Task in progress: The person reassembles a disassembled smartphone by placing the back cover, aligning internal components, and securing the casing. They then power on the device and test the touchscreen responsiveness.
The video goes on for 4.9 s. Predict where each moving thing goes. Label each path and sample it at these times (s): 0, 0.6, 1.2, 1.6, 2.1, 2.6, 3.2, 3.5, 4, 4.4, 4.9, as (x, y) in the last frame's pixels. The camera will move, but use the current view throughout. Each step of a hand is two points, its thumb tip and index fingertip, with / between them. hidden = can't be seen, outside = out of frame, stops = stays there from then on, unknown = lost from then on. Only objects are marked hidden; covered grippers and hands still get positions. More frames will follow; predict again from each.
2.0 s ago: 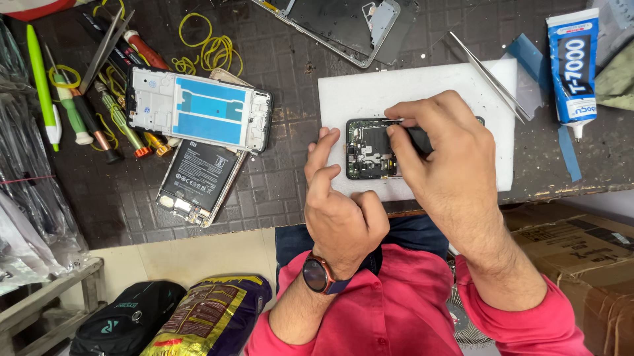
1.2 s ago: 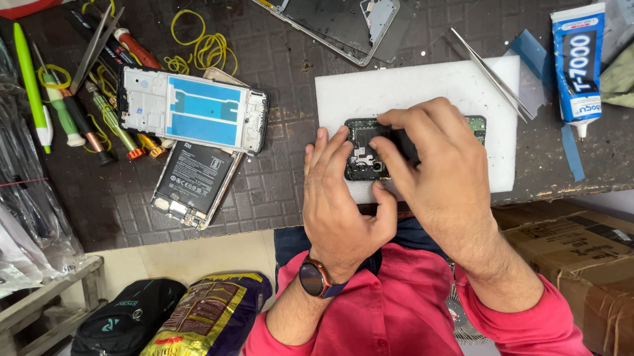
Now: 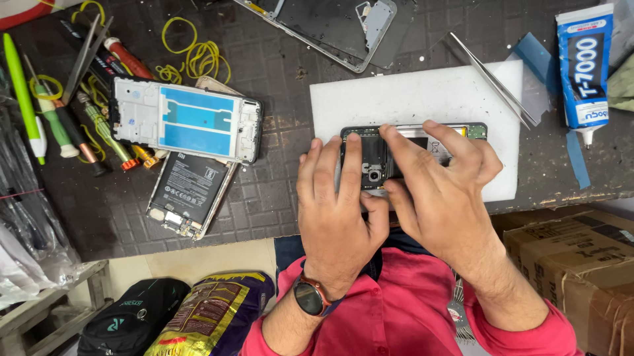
black motherboard cover with graphite flap: (375, 158) (376, 158) (377, 158) (379, 156) (380, 164) (380, 166) (378, 162) (381, 164) (441, 181) (548, 126) (511, 86)
left hand: (366, 193)/(351, 140) (366, 192)/(352, 134) (370, 190)/(351, 137) (368, 197)/(336, 133) (362, 158)/(344, 142) (364, 159)/(349, 148) (360, 155)/(343, 140) (364, 156)/(347, 142) (351, 150)/(347, 137) (355, 157)/(348, 133) (358, 163)/(352, 129)
right hand: (389, 184)/(391, 138) (394, 178)/(386, 144) (392, 183)/(387, 146) (395, 192)/(400, 115) (393, 192)/(406, 124) (388, 160)/(391, 137) (383, 195)/(383, 124) (397, 189)/(424, 134) (421, 191)/(443, 181) (499, 156)/(538, 118) (420, 196)/(468, 102)

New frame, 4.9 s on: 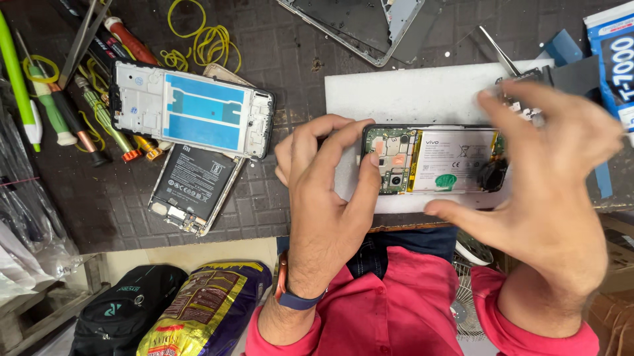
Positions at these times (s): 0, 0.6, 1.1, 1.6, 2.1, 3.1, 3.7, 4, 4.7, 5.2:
opened Vivo smartphone: (436, 159) (439, 155) (408, 132) (371, 141) (393, 156) (413, 177) (420, 176) stops
black motherboard cover with graphite flap: (540, 87) (540, 87) (540, 87) (530, 97) (531, 92) (587, 16) stops
silver tweezers: (509, 65) (509, 65) (509, 65) (509, 65) (509, 65) (542, 81) (628, 112) (614, 112) (613, 114) (607, 137)
left hand: (371, 163)/(366, 127) (401, 171)/(390, 111) (373, 107)/(425, 76) (284, 110)/(376, 69) (325, 100)/(434, 102) (437, 155)/(463, 130) (436, 137)/(466, 126) (438, 136)/(464, 121) (448, 150)/(464, 132) (452, 150)/(463, 136)
right hand: (433, 198)/(493, 103) (428, 189)/(458, 115) (383, 180)/(453, 88) (508, 136)/(547, 104) (505, 132)/(561, 82) (524, 111)/(541, 92) (618, 162)/(580, 143) (599, 179)/(564, 157) (587, 175)/(563, 157) (586, 184)/(567, 164)

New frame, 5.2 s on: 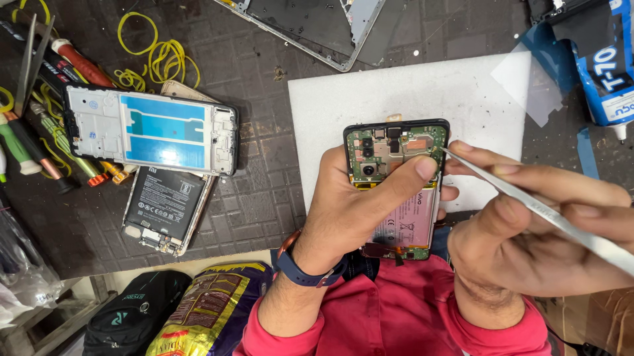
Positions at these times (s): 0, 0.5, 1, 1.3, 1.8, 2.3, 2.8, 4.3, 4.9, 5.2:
silver tweezers: (550, 215) (554, 196) (552, 199) (552, 196) (549, 189) (548, 180) (544, 130) (480, 98) (492, 88) (497, 86)
left hand: (426, 165)/(439, 146) (425, 170)/(441, 149) (429, 166)/(443, 153) (430, 166)/(445, 151) (428, 168)/(444, 144) (423, 161)/(443, 140) (334, 123)/(443, 133) (338, 126)/(425, 141) (345, 127)/(431, 131) (368, 140)/(431, 140)
right hand: (569, 201)/(550, 176) (566, 193)/(555, 172) (559, 192)/(557, 172) (556, 189)/(556, 172) (554, 180)/(560, 163) (547, 170)/(562, 156) (529, 140)/(551, 125) (449, 133)/(433, 124) (449, 119)/(440, 113) (450, 130)/(450, 122)

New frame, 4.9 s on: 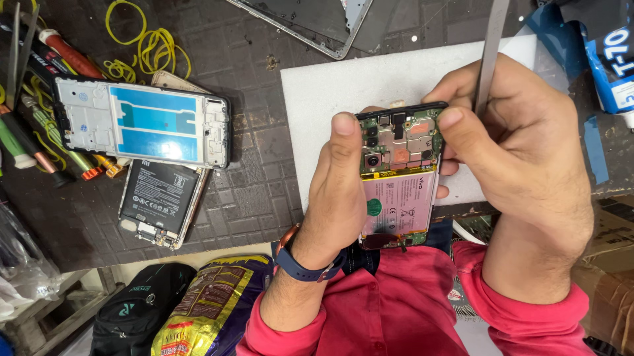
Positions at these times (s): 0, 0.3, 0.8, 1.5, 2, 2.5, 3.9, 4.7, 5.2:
opened Vivo smartphone: (397, 178) (399, 178) (399, 179) (403, 183) (402, 182) (399, 184) (370, 177) (411, 180) (404, 176)
silver tweezers: (486, 74) (493, 72) (490, 62) (495, 62) (492, 63) (490, 97) (520, 85) stops
left hand: (334, 117)/(426, 122) (357, 130)/(426, 131) (410, 147)/(432, 128) (417, 154)/(439, 139) (373, 146)/(421, 140) (370, 149)/(408, 141) (350, 155)/(374, 105) (331, 196)/(386, 96) (396, 196)/(402, 98)
right hand: (443, 108)/(435, 103) (445, 120)/(446, 112) (457, 107)/(442, 111) (446, 133)/(448, 117) (439, 136)/(441, 114) (428, 168)/(438, 110) (405, 242)/(439, 189) (444, 232)/(447, 232) (410, 214)/(408, 224)

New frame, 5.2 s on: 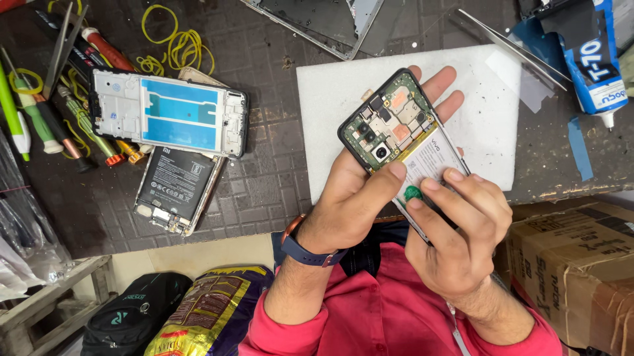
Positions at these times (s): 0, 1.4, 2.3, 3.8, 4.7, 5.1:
opened Vivo smartphone: (411, 155) (370, 160) (378, 160) (390, 162) (390, 172) (393, 174)
black motherboard cover with graphite flap: (555, 7) (555, 7) hidden (384, 120) (393, 128) (393, 130)
silver tweezers: (515, 49) (505, 42) (502, 23) stops
left hand: (404, 167)/(410, 79) (300, 113)/(399, 85) (320, 110)/(409, 80) (362, 115)/(411, 113) (368, 155)/(422, 120) (360, 141)/(421, 123)
right hand: (415, 199)/(414, 204) (554, 90)/(565, 84) (528, 99)/(559, 85) (416, 117)/(439, 67) (427, 126)/(432, 95) (427, 127)/(435, 100)

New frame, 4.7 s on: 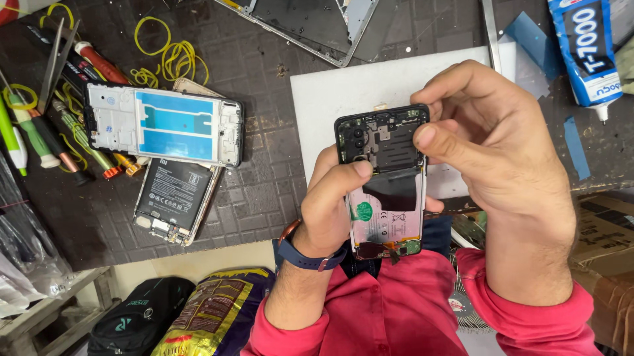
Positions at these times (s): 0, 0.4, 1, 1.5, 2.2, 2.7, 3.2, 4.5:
opened Vivo smartphone: (385, 182) (388, 184) (387, 183) (383, 180) (353, 153) (353, 153) (345, 146) (396, 152)
black motherboard cover with graphite flap: (384, 144) (390, 145) (391, 144) (386, 138) (331, 118) (330, 118) (319, 115) (371, 113)
gray phone housing frame: (305, 16) (305, 16) (305, 16) (305, 16) outside outside hidden (400, 156)
left hand: (363, 166)/(415, 128) (355, 152)/(415, 132) (348, 154)/(414, 133) (336, 141)/(411, 111) (273, 130)/(352, 81) (274, 128)/(352, 80) (256, 131)/(334, 75) (336, 126)/(386, 73)
right hand: (421, 135)/(425, 103) (421, 136)/(428, 109) (422, 132)/(429, 108) (443, 81)/(449, 63) (326, 49)/outside (314, 45)/outside unknown

